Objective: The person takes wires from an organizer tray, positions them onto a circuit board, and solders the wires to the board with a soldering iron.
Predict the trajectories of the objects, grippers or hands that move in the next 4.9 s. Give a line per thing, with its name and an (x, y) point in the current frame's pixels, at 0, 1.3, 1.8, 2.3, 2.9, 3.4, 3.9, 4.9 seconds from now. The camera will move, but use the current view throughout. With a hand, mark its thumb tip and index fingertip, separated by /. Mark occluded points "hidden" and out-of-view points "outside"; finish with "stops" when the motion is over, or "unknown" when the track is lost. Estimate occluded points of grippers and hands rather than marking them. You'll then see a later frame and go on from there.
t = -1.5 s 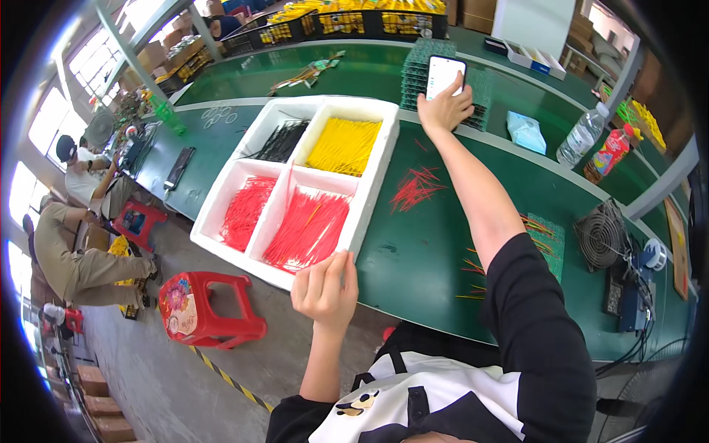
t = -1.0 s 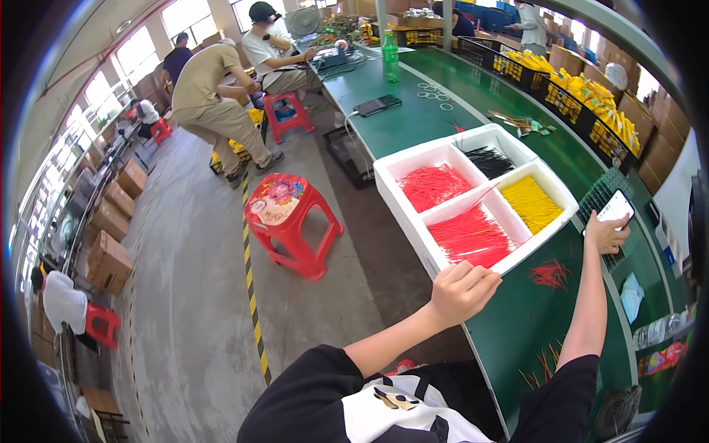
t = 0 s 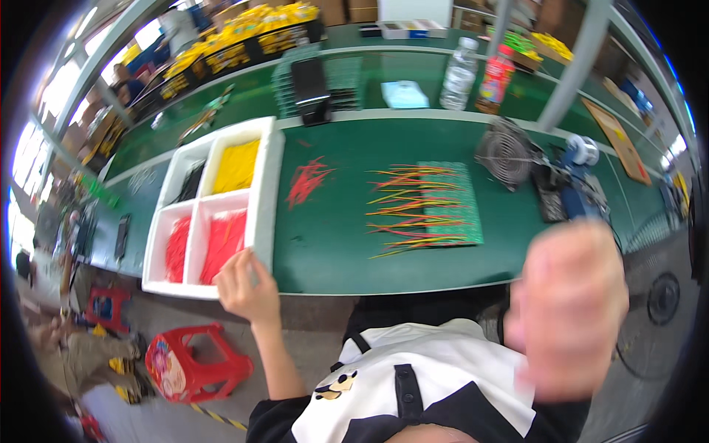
soldering iron with solder feed tube: (563, 177) (577, 187) hidden hidden (550, 199) (552, 207) stops
small bunch of black wires: hidden hidden hidden hidden hidden (200, 171) (195, 169) (168, 165)
left hand: (249, 256)/(248, 252) (260, 272)/(252, 260) (174, 215)/(169, 214) (217, 155)/(216, 152) (207, 164)/(201, 165) (195, 168)/(195, 167) (191, 167)/(191, 165) (156, 148)/(161, 147)
right hand: (517, 348)/(510, 368) (569, 178)/(571, 178) unknown

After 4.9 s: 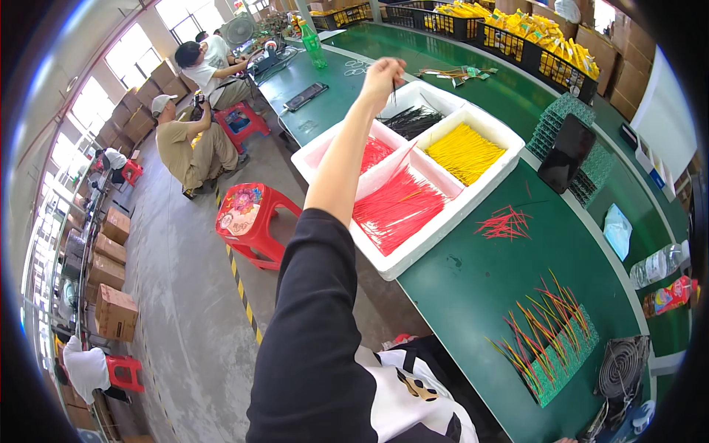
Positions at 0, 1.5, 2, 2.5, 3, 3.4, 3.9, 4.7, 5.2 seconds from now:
green circuit board with red and yellow wires: (559, 356) (548, 363) (537, 375) stops
soldering iron with solder feed tube: (598, 421) (580, 426) (578, 424) (580, 422) (581, 424) (582, 420) outside outside (582, 416)
small bunch of black wires: (394, 89) (583, 308) (572, 299) (544, 357) (552, 346) (567, 339) (553, 363) outside (565, 340)
left hand: (394, 66)/(399, 69) (583, 308)/(578, 305) (571, 305)/(566, 304) (543, 354)/(544, 351) (549, 348)/(553, 348) (565, 341)/(568, 338) (553, 361)/(558, 359) outside (570, 355)/(571, 353)
right hand: outside (580, 425)/(578, 425) (579, 426)/(576, 426) (580, 425)/(579, 423) (581, 427)/(582, 422) (582, 424)/(581, 420) outside outside (582, 419)/(581, 419)

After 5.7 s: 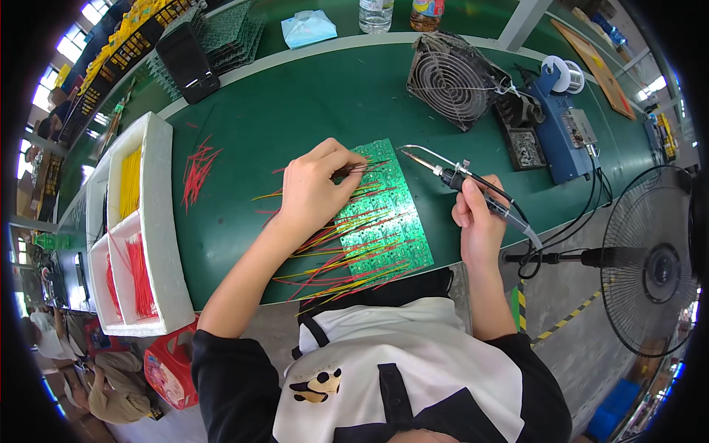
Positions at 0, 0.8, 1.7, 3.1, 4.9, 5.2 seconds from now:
green circuit board with red and yellow wires: (381, 209) (381, 209) (381, 209) (381, 209) (365, 190) (368, 190)
soldering iron with solder feed tube: (463, 184) (456, 187) (458, 188) hidden (519, 182) (516, 179)
small bunch of black wires: (352, 169) (349, 173) (350, 177) (352, 178) (367, 189) (359, 173)
left hand: (356, 168)/(359, 163) (357, 170)/(358, 165) (359, 169)/(358, 164) (357, 167)/(362, 160) (363, 194)/(358, 185) (357, 181)/(351, 169)

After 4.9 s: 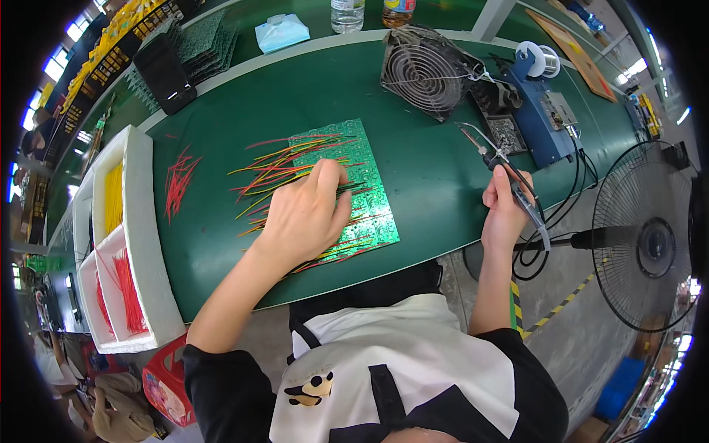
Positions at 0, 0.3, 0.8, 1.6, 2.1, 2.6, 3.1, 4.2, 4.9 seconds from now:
soldering iron with solder feed tube: (501, 168) (498, 165) (487, 167) (449, 174) (446, 176) (438, 186) (432, 187) (490, 171) (505, 160)
small bunch of black wires: (347, 186) (337, 170) (321, 159) (331, 155) (336, 163) (336, 166) (334, 167) hidden hidden
left hand: (342, 192)/(337, 182) (336, 178)/(329, 167) (330, 167)/(325, 158) (335, 159)/(335, 149) (345, 164)/(343, 157) (345, 167)/(342, 163) (342, 166)/(342, 157) (334, 177)/(337, 168) (332, 142)/(320, 131)
right hand: (500, 166)/(503, 173) (496, 165)/(498, 171) (489, 167)/(487, 171) (452, 177)/(457, 178) (448, 180)/(455, 180) (440, 189)/(449, 189) (433, 190)/(442, 189) (494, 172)/(491, 172) (503, 161)/(494, 171)

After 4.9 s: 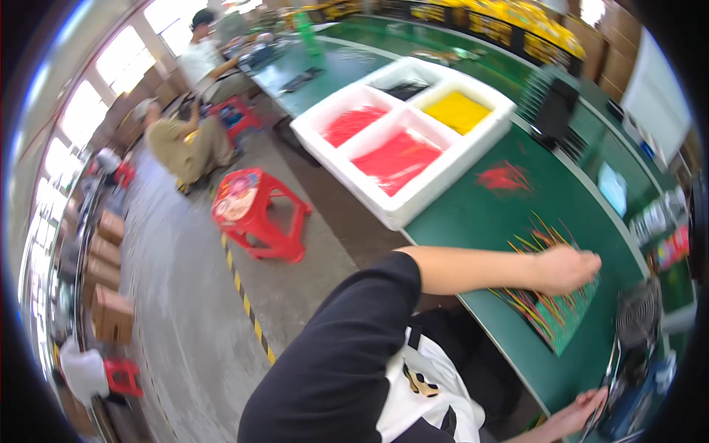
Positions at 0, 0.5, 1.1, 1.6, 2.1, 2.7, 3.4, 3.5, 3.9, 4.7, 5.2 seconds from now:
green circuit board with red and yellow wires: (565, 301) (565, 301) (565, 301) (565, 301) (565, 301) (565, 301) (565, 301) (565, 301) (565, 301) (565, 301) (569, 285)
soldering iron with solder feed tube: (607, 388) (598, 378) (597, 381) (598, 379) (599, 377) (593, 368) (578, 359) (578, 358) (577, 356) (599, 388) (599, 379)
small bunch of black wires: hidden (588, 269) (563, 283) (564, 281) (563, 285) (562, 292) (564, 294) (564, 294) (563, 294) hidden hidden
left hand: (579, 281)/(583, 269) (584, 271)/(589, 262) (558, 292)/(561, 286) (564, 291)/(566, 286) (563, 290)/(562, 286) (560, 297)/(559, 291) (560, 297)/(560, 292) (560, 296)/(559, 292) (560, 296)/(558, 292) (563, 286)/(571, 287) (555, 311)/(565, 310)
right hand: (606, 387)/(598, 388) (600, 378)/(597, 381) (599, 381)/(594, 387) (599, 381)/(595, 386) (599, 379)/(595, 383) (593, 369)/(591, 373) (579, 361)/(578, 369) (580, 359)/(577, 368) (578, 358)/(576, 367) (602, 392)/(598, 392) (600, 382)/(596, 384)

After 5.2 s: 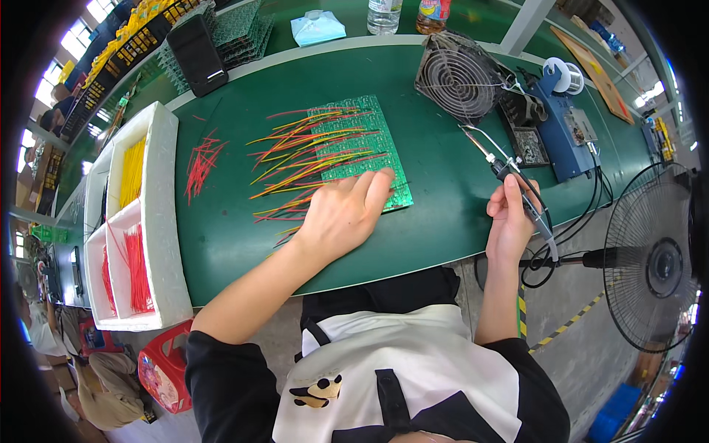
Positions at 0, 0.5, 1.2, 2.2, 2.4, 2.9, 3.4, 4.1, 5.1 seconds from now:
green circuit board with red and yellow wires: (359, 155) (357, 144) stops
soldering iron with solder feed tube: (508, 175) (505, 177) (496, 176) (456, 198) (454, 198) (486, 195) (510, 185) (505, 196) (460, 220)
small bunch of black wires: hidden (359, 164) (364, 170) (370, 168) (371, 168) (369, 168) (388, 200) (385, 190) (387, 188)
left hand: (376, 190)/(381, 180) (365, 164)/(363, 161) (365, 172)/(365, 169) unknown
right hand: (513, 177)/(512, 181) (510, 179)/(511, 184) (497, 180)/(501, 182) (459, 202)/(466, 203) (456, 202)/(464, 202) (491, 198)/(492, 198) (513, 188)/(516, 191) (504, 201)/(509, 202) (460, 227)/(471, 227)

